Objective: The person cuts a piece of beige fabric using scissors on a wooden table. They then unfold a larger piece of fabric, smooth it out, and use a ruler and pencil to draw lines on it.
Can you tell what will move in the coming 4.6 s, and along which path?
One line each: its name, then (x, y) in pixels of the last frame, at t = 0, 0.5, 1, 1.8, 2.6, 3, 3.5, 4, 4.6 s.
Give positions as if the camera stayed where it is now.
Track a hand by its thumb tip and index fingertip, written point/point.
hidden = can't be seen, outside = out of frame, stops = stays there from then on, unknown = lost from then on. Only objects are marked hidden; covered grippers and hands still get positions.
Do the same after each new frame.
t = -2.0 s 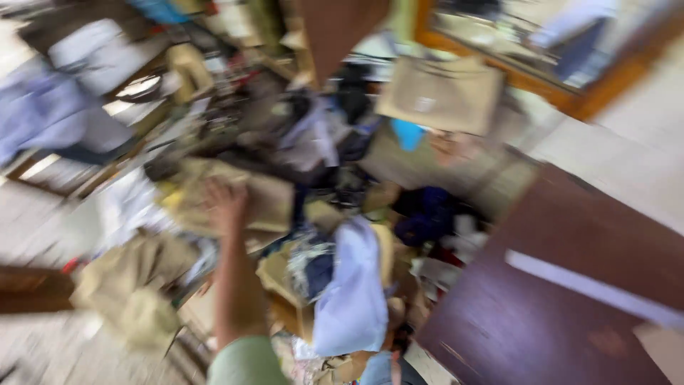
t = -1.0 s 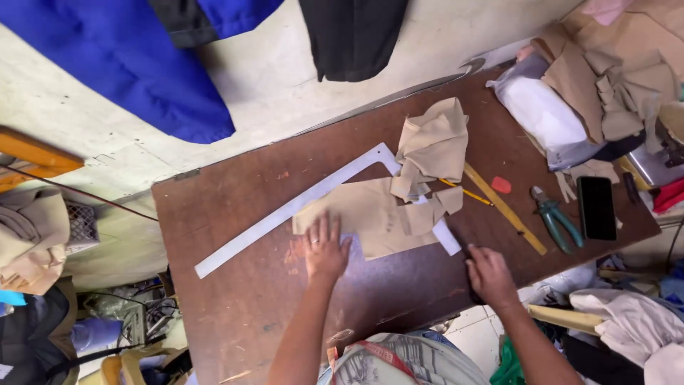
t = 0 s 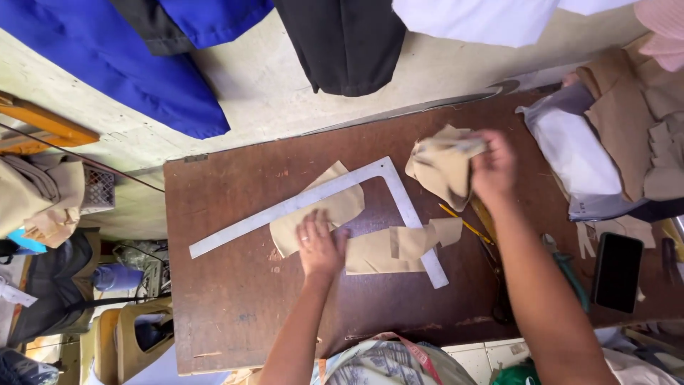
large beige fabric piece: (444, 166) (462, 167) (464, 170) (481, 182) (197, 189) (197, 266) (245, 283) (257, 320) (279, 270)
rounded beige fabric cutout: (315, 212) (307, 223) stops
narrow beige fabric scrap: (398, 248) (392, 249) (353, 208) (320, 172) stops
left hand: (347, 233)/(324, 209) (386, 266)/(386, 251) (331, 201)/(326, 198) (343, 209)/(373, 202) outside (98, 296)/(91, 284) (161, 342)/(165, 337) (127, 328)/(131, 319) (219, 294)/(204, 292)
right hand: (473, 145)/(470, 136) (564, 175)/(569, 169) (440, 193)/(447, 177) (580, 160)/(626, 81) (388, 221)/(382, 187) (371, 270)/(377, 268) (385, 286)/(392, 282) (432, 255)/(432, 253) (413, 272)/(417, 252)

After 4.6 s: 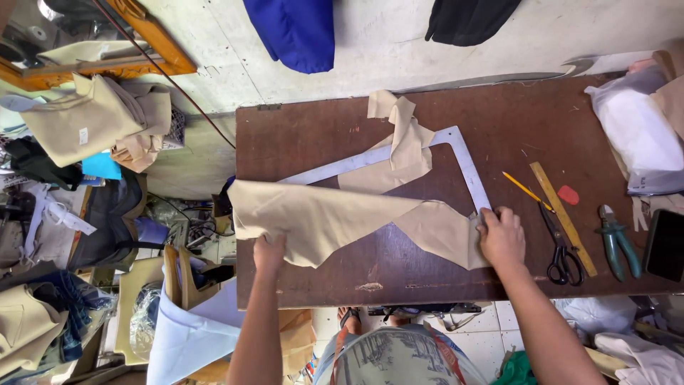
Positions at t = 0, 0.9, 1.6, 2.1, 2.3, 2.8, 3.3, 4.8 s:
metal L-square ruler: (374, 156) (374, 156) (374, 156) (374, 156) (374, 156) (387, 120) (404, 101) (404, 101)
large beige fabric piece: (342, 219) (349, 234) (345, 235) (371, 245) (388, 241) (345, 243) (331, 234) (411, 206)
rounded beige fabric cutout: (374, 174) (374, 174) (374, 174) (374, 174) (374, 174) (444, 110) (489, 103) (489, 103)
narrow beige fabric scrap: (401, 126) (401, 126) (401, 126) (401, 126) (401, 126) (408, 105) (418, 97) (418, 97)
left hand: (286, 235)/(267, 234) (247, 248)/(238, 251) (339, 280)/(327, 279) (314, 250)/(287, 232) (327, 257)/(321, 245) (288, 259)/(266, 232) (393, 254)/(378, 213) (342, 245)/(318, 237)
right hand: (478, 228)/(483, 210) (539, 256)/(526, 238) (477, 252)/(472, 244) (466, 215)/(461, 211) (452, 207)/(451, 187) (419, 149)/(421, 129) (429, 217)/(433, 200) (378, 270)/(379, 256)

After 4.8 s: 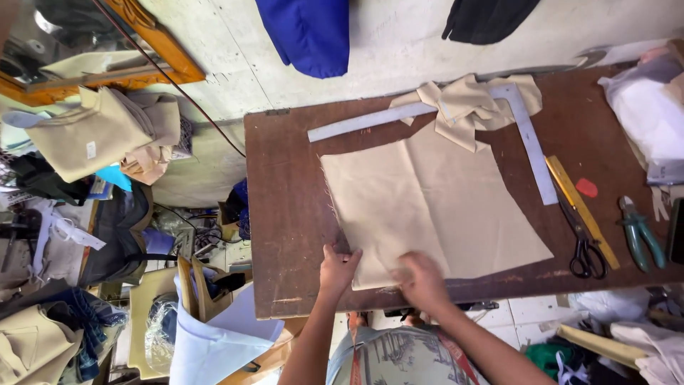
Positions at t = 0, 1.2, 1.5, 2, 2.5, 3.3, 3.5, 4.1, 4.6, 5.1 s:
metal L-square ruler: (419, 109) (419, 109) (419, 109) (419, 109) (419, 109) (419, 109) (419, 109) (419, 109) (512, 85) (629, 153)
large beige fabric piece: (427, 209) (412, 215) (413, 219) (382, 234) (344, 220) (391, 242) (392, 211) (382, 211) (379, 210) (376, 215)
left hand: (359, 251)/(333, 243) (378, 238)/(367, 210) (341, 232)/(335, 232) (307, 220)/(323, 216) (406, 159)/(394, 164) (300, 154)/(301, 153) (292, 134)/(284, 132) (350, 188)/(335, 166) (438, 247)/(432, 212) (371, 271)/(347, 244)
right hand: (398, 275)/(398, 261) (448, 239)/(465, 213) (383, 272)/(388, 247) (335, 302)/(344, 286) (443, 256)/(443, 248) (436, 186)/(438, 164) (436, 162)/(439, 138) (480, 108)/(482, 92) (513, 130)/(532, 120) outside/(668, 231)

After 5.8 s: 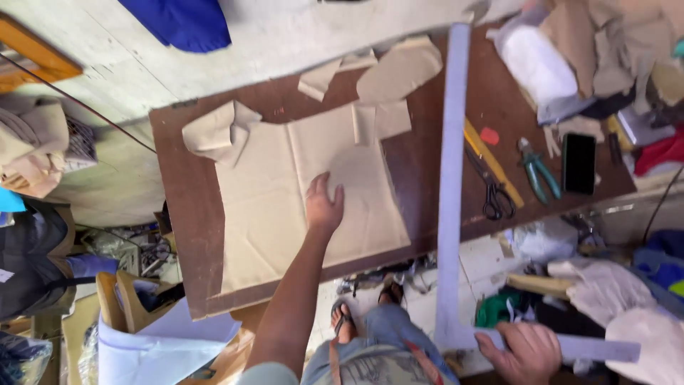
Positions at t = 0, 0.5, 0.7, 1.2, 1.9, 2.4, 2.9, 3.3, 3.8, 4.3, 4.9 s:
metal L-square ruler: (450, 230) (429, 208) (416, 212) (394, 218) (396, 218) (394, 214) (393, 211) (394, 216) (394, 214) (395, 209) (393, 215)
yellow pencil: (472, 144) (472, 144) (472, 144) (472, 144) (472, 144) (472, 144) (457, 128) (397, 144) (386, 134) (385, 131) (424, 268)
angular beige fabric scrap: (382, 121) (415, 100) (426, 104) stops
left hand: (339, 186)/(326, 171) (369, 136)/(365, 127) (360, 158)/(354, 143) (390, 207)/(371, 157) (396, 212)/(376, 158) (399, 213)/(376, 160) (397, 212)/(377, 158) (395, 212)/(376, 158) (388, 188)/(381, 146) (386, 180)/(383, 146) (393, 217)/(382, 152)
right hand: (481, 331)/(496, 327) (478, 291)/(505, 304) (460, 279)/(484, 290) (427, 274)/(448, 282) (429, 280)/(445, 282) (451, 188)/(459, 188) (466, 143)/(474, 142) (404, 162)/(401, 147) (393, 148)/(389, 138) (391, 142)/(385, 135) (441, 291)/(431, 272)

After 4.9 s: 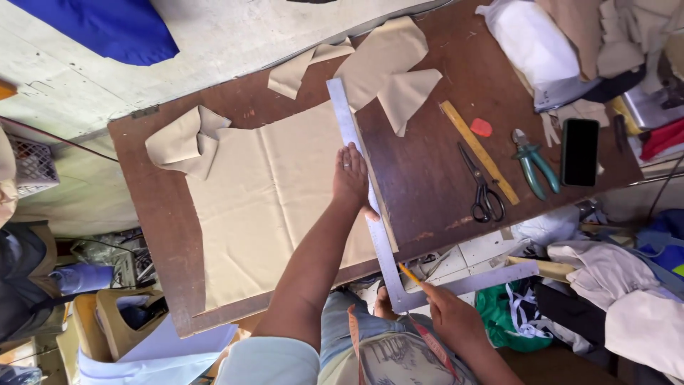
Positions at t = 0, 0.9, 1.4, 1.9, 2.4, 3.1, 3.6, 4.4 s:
metal L-square ruler: (376, 225) (429, 174) (427, 171) (422, 175) (428, 189) stops
yellow pencil: (413, 277) (445, 231) (442, 228) (440, 237) (495, 195) (395, 300) (449, 264) (375, 302)
wooden ruler: (480, 153) (480, 153) (480, 153) (480, 153) (476, 150) (338, 228) (333, 264) (331, 265)
left hand: (377, 224)/(362, 154) (282, 274)/(251, 260) (285, 275)/(252, 262) (348, 268)/(322, 240) (371, 276)/(360, 255) (353, 257)/(354, 245) (318, 269)/(322, 263) (316, 267)/(320, 263)
right hand: (431, 302)/(420, 281) (446, 240)/(465, 231) (441, 239)/(460, 228) (438, 243)/(458, 232) (507, 205)/(511, 191) (394, 299)/(392, 286) (460, 268)/(451, 255) (375, 302)/(374, 288)

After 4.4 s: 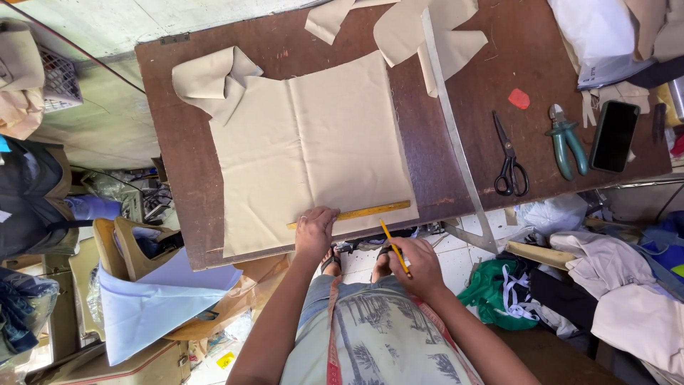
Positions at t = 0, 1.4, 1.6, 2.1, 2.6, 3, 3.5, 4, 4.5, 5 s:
yellow pencil: (395, 249) (388, 263) (378, 264) (343, 255) (335, 252) (332, 251) (371, 260) (409, 232) (426, 174) (386, 132)
wooden ruler: (349, 215) (304, 224) (304, 224) (306, 223) (305, 224) (306, 224) (302, 188) (322, 124) (325, 91) (327, 89)
left hand: (334, 216)/(338, 213) (288, 228)/(295, 222) (287, 227)/(294, 223) (292, 226)/(297, 222) (292, 226)/(296, 222) (292, 227)/(297, 222) (284, 196)/(289, 191) (304, 126)/(310, 120) (309, 91)/(313, 86) (311, 91)/(314, 86)
right hand: (391, 253)/(391, 240) (382, 268)/(377, 248) (373, 269)/(368, 251) (336, 262)/(336, 244) (329, 260)/(330, 242) (327, 258)/(329, 241) (364, 266)/(367, 240) (401, 237)/(404, 215) (417, 180)/(418, 161) (381, 138)/(379, 116)

